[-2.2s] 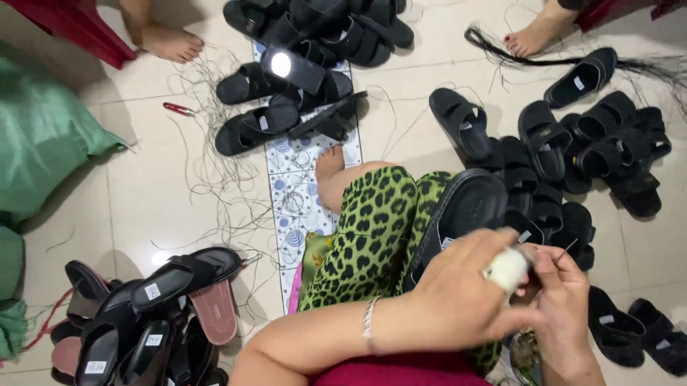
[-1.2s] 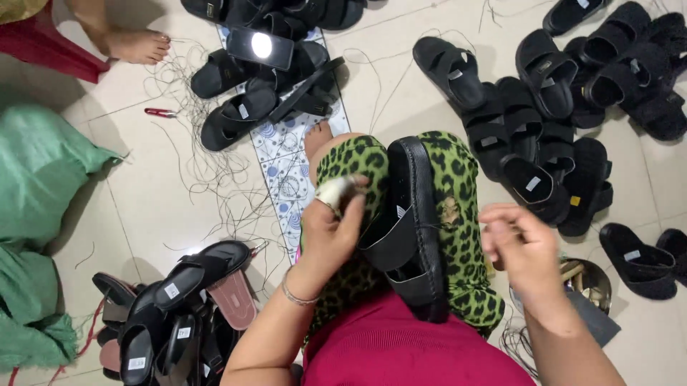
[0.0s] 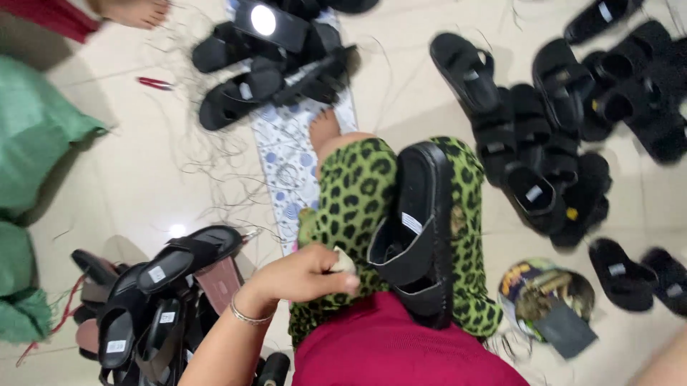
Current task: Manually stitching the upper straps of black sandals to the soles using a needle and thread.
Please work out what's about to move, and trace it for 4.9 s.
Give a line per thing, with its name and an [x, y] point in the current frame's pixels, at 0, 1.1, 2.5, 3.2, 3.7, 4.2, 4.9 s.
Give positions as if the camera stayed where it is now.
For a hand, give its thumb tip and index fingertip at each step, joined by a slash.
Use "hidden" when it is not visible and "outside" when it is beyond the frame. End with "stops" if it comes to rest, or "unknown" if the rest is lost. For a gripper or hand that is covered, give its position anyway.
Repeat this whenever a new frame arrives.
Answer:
stitching awl needle: hidden hidden [441, 243] [457, 253] hidden hidden [555, 226]
left hand: [352, 275]/[337, 280] [320, 219]/[329, 202] [396, 248]/[409, 225] [359, 214]/[362, 190] [322, 201]/[326, 190] [369, 259]/[393, 240] [285, 205]/[281, 190]

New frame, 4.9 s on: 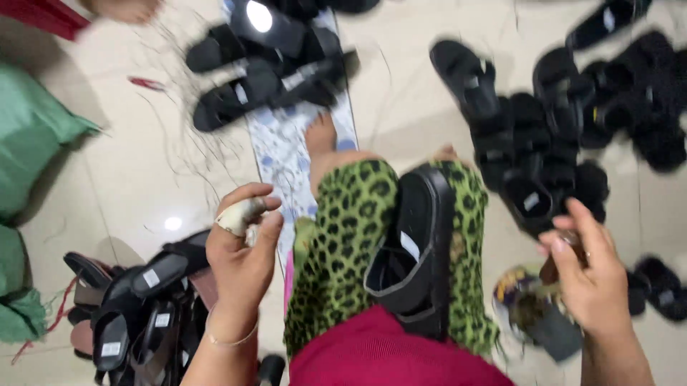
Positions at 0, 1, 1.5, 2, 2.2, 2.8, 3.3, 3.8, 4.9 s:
black sandal with stitched sole: [415, 252] [423, 243] [421, 240] [425, 252] [423, 243] [425, 256] [432, 254] [428, 253] [426, 257]
stitching awl needle: [564, 252] [485, 264] [445, 256] [456, 270] [451, 264] stops
left hand: [289, 219]/[286, 203] [429, 285]/[406, 285] [440, 278]/[420, 288] [402, 269]/[416, 261] [407, 283]/[413, 267] [394, 261]/[392, 255] [412, 273]/[416, 259] [397, 257]/[398, 251] [404, 258]/[412, 248]
right hand: [551, 246]/[561, 207] [488, 288]/[452, 257] [452, 260]/[449, 243] [457, 274]/[456, 247] [454, 271]/[454, 250] [455, 275]/[455, 245] [460, 275]/[456, 249] [457, 276]/[455, 247] [450, 272]/[449, 244]

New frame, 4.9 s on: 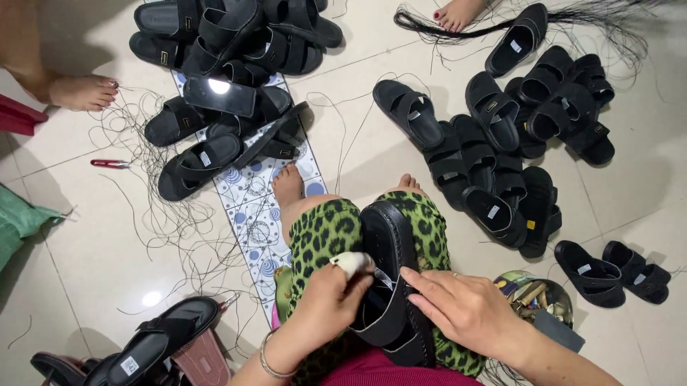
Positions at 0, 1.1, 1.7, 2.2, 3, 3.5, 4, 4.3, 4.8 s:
stitching awl needle: [412, 289] [476, 291] [559, 274] [624, 260] [424, 286] [428, 295] [431, 305] [430, 300] [428, 292]
black stitching thread: hidden hidden hidden hidden [366, 282] [365, 290] [363, 265] [296, 179] hidden
left hand: [370, 289]/[375, 278] [378, 286]/[382, 266] [378, 288]/[381, 270] [321, 291]/[316, 279] [327, 275]/[324, 267] [327, 314]/[297, 324] [284, 211]/[294, 188] [214, 156]/[241, 160] [382, 306]/[362, 291]
right hand: [415, 294]/[408, 268] [445, 295]/[442, 296] [444, 296]/[436, 282] [614, 217]/[618, 216] [432, 269]/[427, 268] [649, 213]/[651, 214] [436, 313]/[425, 292] [444, 266]/[443, 289] [444, 301]/[414, 272]

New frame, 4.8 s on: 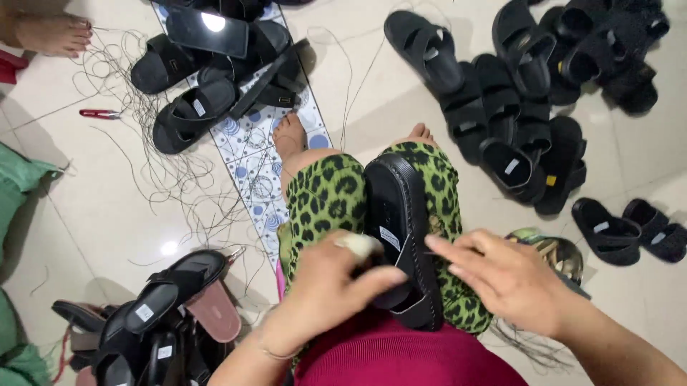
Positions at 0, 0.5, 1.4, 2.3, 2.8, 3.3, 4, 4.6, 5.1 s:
black sandal with stitched sole: [404, 242] [398, 237] [398, 244] [396, 246] [396, 246] [396, 246] [401, 242] [398, 248] [388, 249]
stitching awl needle: [442, 254] [442, 252] hidden hidden [438, 271] [536, 205] [463, 248] [430, 248] [557, 250]
black stitching thread: hidden hidden hidden hidden [366, 241] [471, 196] hidden hidden [372, 237]
left hand: [392, 270]/[371, 253] [416, 270]/[399, 281] [365, 247]/[372, 221] [305, 230]/[308, 213] [250, 204]/[300, 219] [232, 176]/[246, 180] [412, 289]/[384, 285] [373, 302]/[380, 290] [335, 234]/[335, 210]
right hand: [460, 263]/[428, 233] [459, 268]/[428, 237] [517, 259]/[505, 224] [630, 167]/[642, 162] [440, 281]/[431, 257] [509, 211]/[502, 188] [465, 269]/[429, 243] [433, 255]/[428, 231] [532, 264]/[505, 225]

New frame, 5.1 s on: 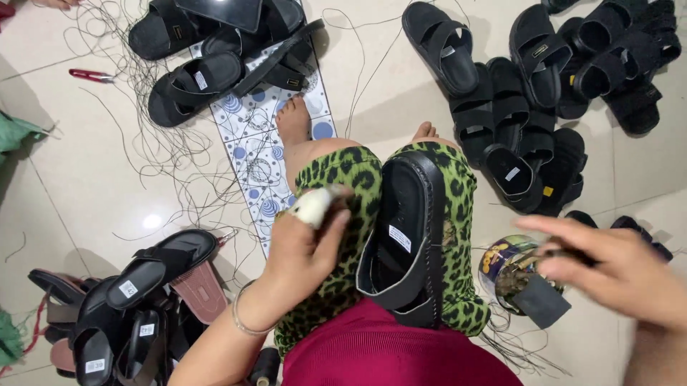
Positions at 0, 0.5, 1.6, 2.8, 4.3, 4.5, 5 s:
black sandal with stitched sole: [406, 238] [419, 234] [420, 235] [421, 230] [415, 230] [423, 234] [421, 226]
stitching awl needle: [564, 252] [465, 243] hidden [484, 238] [505, 248] [463, 240] [460, 233]
left hand: [351, 219]/[355, 194] [389, 246]/[395, 235] [370, 270]/[394, 269] [435, 264]/[398, 266] [378, 214]/[377, 198] [409, 251]/[403, 247] [414, 257]/[401, 263]
right hand: [537, 264]/[514, 225] [467, 245]/[463, 223] [579, 215]/[585, 192] [481, 262]/[445, 231] [502, 252]/[499, 233] [480, 253]/[475, 234] [474, 258]/[445, 220]

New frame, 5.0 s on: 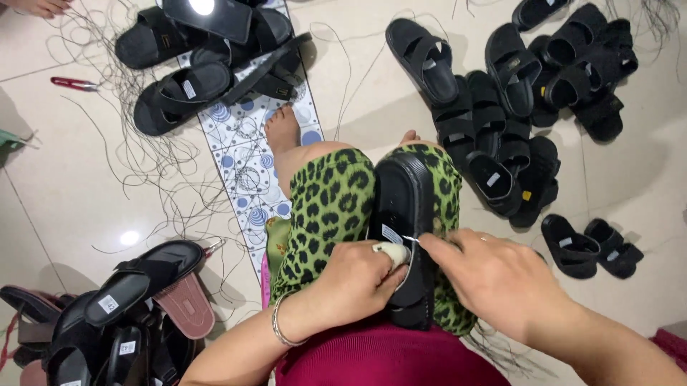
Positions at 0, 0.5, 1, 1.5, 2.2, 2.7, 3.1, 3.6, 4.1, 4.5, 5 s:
stitching awl needle: [442, 244] [427, 240] [436, 238] [443, 236] [486, 227] [509, 222] [534, 216] [463, 243] [437, 240] [447, 241] [531, 246]
black stitching thread: hidden hidden hidden hidden hidden hidden [462, 215] hidden hidden hidden [443, 245]
left hand: [400, 268]/[388, 274] [383, 283]/[389, 271] [369, 227]/[373, 204] [367, 225]/[375, 208] [385, 232]/[373, 231] [348, 221]/[354, 248] [317, 221]/[301, 188] [421, 271]/[393, 272] [421, 261]/[407, 273] [393, 269]/[408, 250] [362, 226]/[360, 192]
right hand: [456, 268]/[428, 232] [431, 246]/[430, 235] [514, 275]/[501, 252] [458, 243]/[448, 224] [474, 222]/[471, 192] [470, 244]/[462, 275] [518, 211]/[524, 181] [464, 265]/[433, 236] [449, 250]/[445, 226] [444, 252]/[443, 215] [513, 271]/[488, 222]

